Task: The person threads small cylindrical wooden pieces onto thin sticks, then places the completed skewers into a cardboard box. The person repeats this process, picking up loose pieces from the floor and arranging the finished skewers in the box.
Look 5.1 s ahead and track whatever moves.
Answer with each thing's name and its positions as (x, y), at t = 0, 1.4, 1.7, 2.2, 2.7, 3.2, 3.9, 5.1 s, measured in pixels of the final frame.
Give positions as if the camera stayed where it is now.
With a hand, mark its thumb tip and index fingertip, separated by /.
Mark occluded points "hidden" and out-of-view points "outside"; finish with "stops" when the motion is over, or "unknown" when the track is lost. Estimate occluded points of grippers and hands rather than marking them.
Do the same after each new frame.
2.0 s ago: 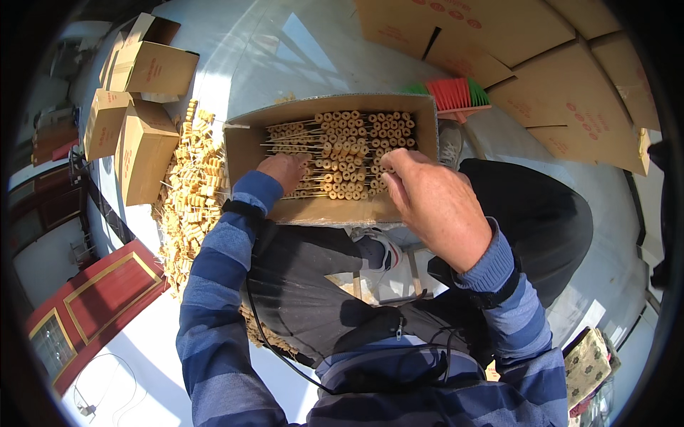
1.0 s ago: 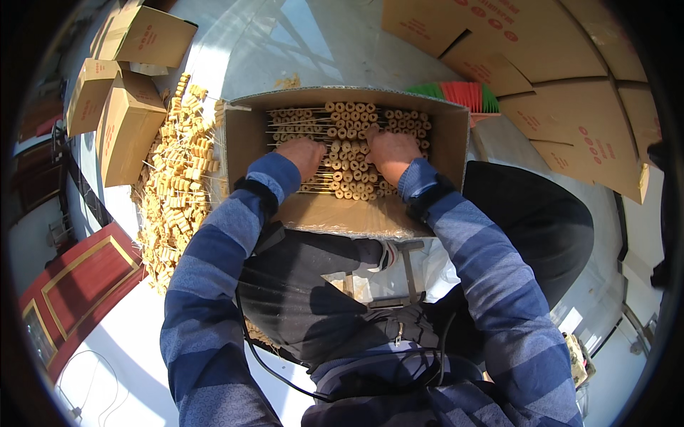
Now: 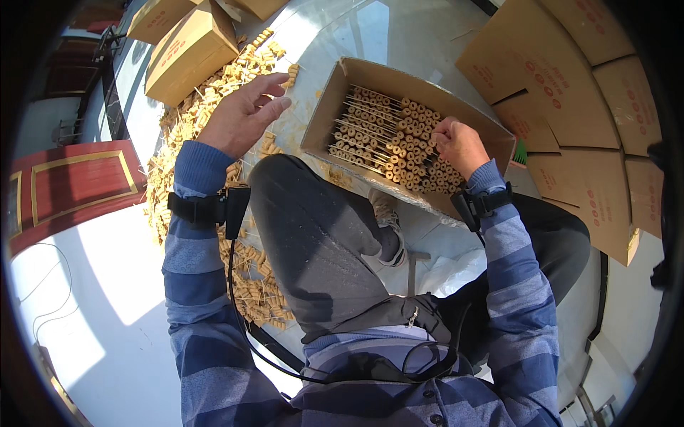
bunch of skewers with tan cylindrical pieces: hidden hidden hidden (198, 266) (193, 282) (248, 253) (278, 206) (285, 234)
left hand: (281, 107)/(280, 87) (251, 249)/(249, 259) (266, 254)/(271, 260) (219, 279)/(229, 280) (212, 327)/(231, 317) (279, 323)/(276, 311) (277, 318)/(268, 303) (342, 308)/(312, 259)
right hand: (436, 133)/(440, 133) (358, 238)/(366, 237) (361, 243)/(367, 241) (306, 266)/(313, 264) (227, 298)/(229, 303) (252, 285)/(241, 278) (275, 253)/(272, 254) (314, 261)/(312, 274)

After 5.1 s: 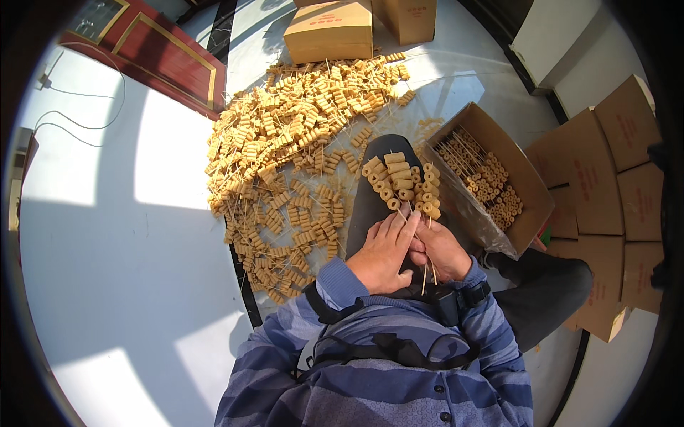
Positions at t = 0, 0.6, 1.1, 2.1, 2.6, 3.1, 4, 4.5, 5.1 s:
bunch of skewers with tan cylindrical pieces: (403, 184) (416, 179) (421, 182) (419, 188) (425, 197) (410, 207) (415, 206) (417, 197) (422, 190)
left hand: (409, 269)/(415, 212) (380, 177)/(387, 165) (363, 166)/(377, 144) (367, 167)/(391, 152) (369, 196)/(389, 178) (363, 189)/(385, 172) (385, 192)/(424, 182) (392, 184)/(426, 170) (403, 181)/(425, 164)
right hand: (414, 215)/(404, 226) (426, 219)/(416, 229) (433, 226)/(416, 230) (429, 232)/(421, 237) (438, 244)/(428, 241) (430, 255)/(416, 265) (433, 236)/(426, 271) (439, 228)/(430, 242) (449, 196)/(454, 180)

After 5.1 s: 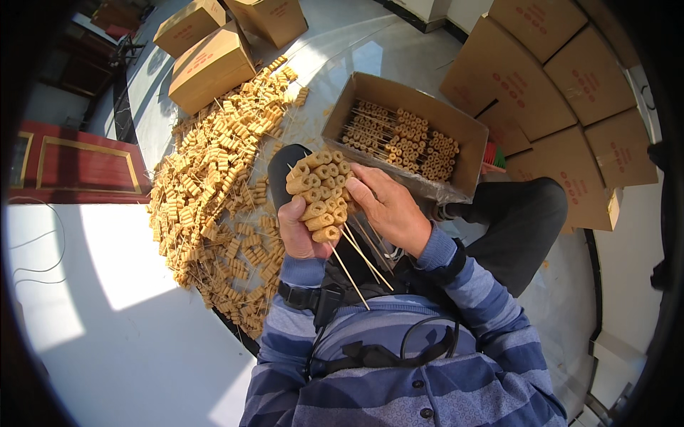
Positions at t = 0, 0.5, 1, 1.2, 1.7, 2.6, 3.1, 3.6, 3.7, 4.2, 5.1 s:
bunch of skewers with tan cylindrical pieces: (322, 193) (314, 152) (352, 111) (380, 118) (357, 144) hidden hidden hidden hidden hidden hidden
bunch of skewers with tan cylindrical pieces: hidden hidden hidden hidden hidden hidden hidden (277, 296) (272, 292) (231, 235) (229, 156)
left hand: (295, 197)/(318, 164) (297, 167)/(314, 132) (293, 124)/(297, 103) (216, 158)/(232, 136) (250, 237)/(244, 234) (301, 299)/(301, 299) (316, 285)/(313, 289) (301, 294)/(301, 291) (298, 283)/(298, 277) (266, 238)/(261, 228) (327, 261)/(326, 269)
right hand: (349, 187)/(354, 165) (310, 189)/(337, 137) (352, 144)/(378, 99) (378, 143)/(399, 107) (367, 166)/(375, 128) (375, 138)/(391, 115) (406, 138)/(408, 123) (322, 158)/(315, 148) (302, 187)/(290, 177) (284, 227)/(280, 223) (265, 192)/(273, 197)

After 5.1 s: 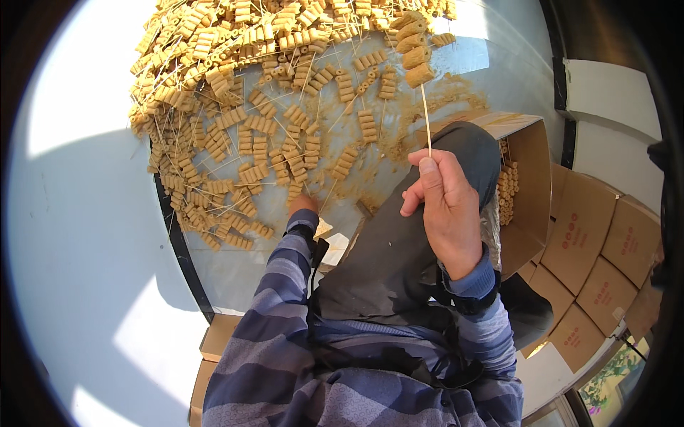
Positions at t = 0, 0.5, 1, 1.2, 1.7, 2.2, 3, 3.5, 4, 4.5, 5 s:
bunch of skewers with tan cylindrical pieces: (413, 51) (416, 51) (418, 54) (416, 55) (376, 54) (311, 94) (379, 54) (351, 62) (350, 61) (345, 60) (361, 57)
left hand: (317, 196)/(307, 200) (329, 196)/(322, 192) (342, 196)/(335, 193) (352, 198)/(343, 194) (341, 173)/(341, 179) (361, 150)/(364, 157) (288, 157)/(290, 164) (286, 144)/(301, 158) (291, 156)/(294, 161) (290, 127)/(288, 136) (298, 152)/(298, 157)
right hand: (427, 159)/(414, 162) (425, 159)/(413, 160) (428, 155)/(413, 157) (426, 159)/(412, 159) (413, 151)/(404, 157) (380, 181)/(387, 180) (412, 142)/(400, 155) (399, 147)/(392, 162) (397, 150)/(390, 166) (395, 151)/(387, 166) (392, 145)/(383, 162)

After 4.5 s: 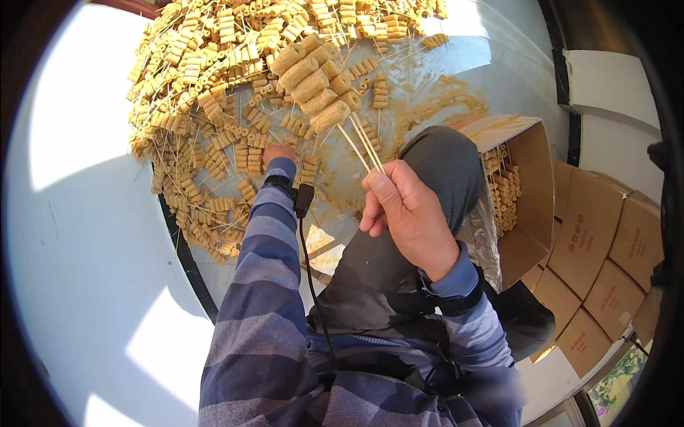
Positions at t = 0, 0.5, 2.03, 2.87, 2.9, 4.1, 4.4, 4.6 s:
bunch of skewers with tan cylindrical pieces: (316, 85) (331, 81) (575, 260) (539, 274) (539, 275) (531, 300) (547, 276) (562, 269)
left hand: (287, 141)/(286, 150) (288, 174)/(289, 178) (580, 225)/(589, 210) (537, 251)/(554, 221) (536, 253)/(551, 225) (529, 323)/(546, 242) (551, 304)/(557, 224) (568, 298)/(573, 224)
right hand: (374, 176)/(368, 190) (369, 171)/(364, 186) (531, 318)/(520, 320) (510, 330)/(491, 329) (508, 333)/(488, 331) (501, 353)/(544, 270) (528, 320)/(549, 250) (547, 309)/(561, 239)

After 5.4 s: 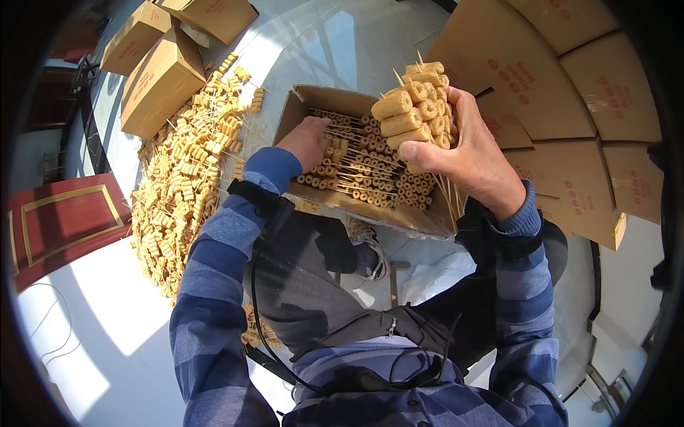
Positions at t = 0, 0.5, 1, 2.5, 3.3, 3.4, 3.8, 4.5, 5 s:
bunch of skewers with tan cylindrical pieces: (419, 112) (406, 115) (369, 131) (325, 133) (328, 137) (326, 136) (329, 128) hidden hidden
left hand: (322, 140)/(328, 121) (317, 154)/(326, 141) (315, 172)/(323, 156) (315, 176)/(326, 158) (267, 168)/(260, 140) (264, 181)/(258, 154) (213, 271)/(203, 259) (264, 318)/(281, 313) (269, 306)/(279, 304)
right hand: (406, 146)/(436, 96) (391, 148)/(428, 94) (370, 162)/(387, 103) (333, 143)/(332, 114) (351, 144)/(355, 126) (349, 145)/(352, 126) (351, 143)/(354, 115) (368, 174)/(369, 160) (370, 192)/(371, 179)

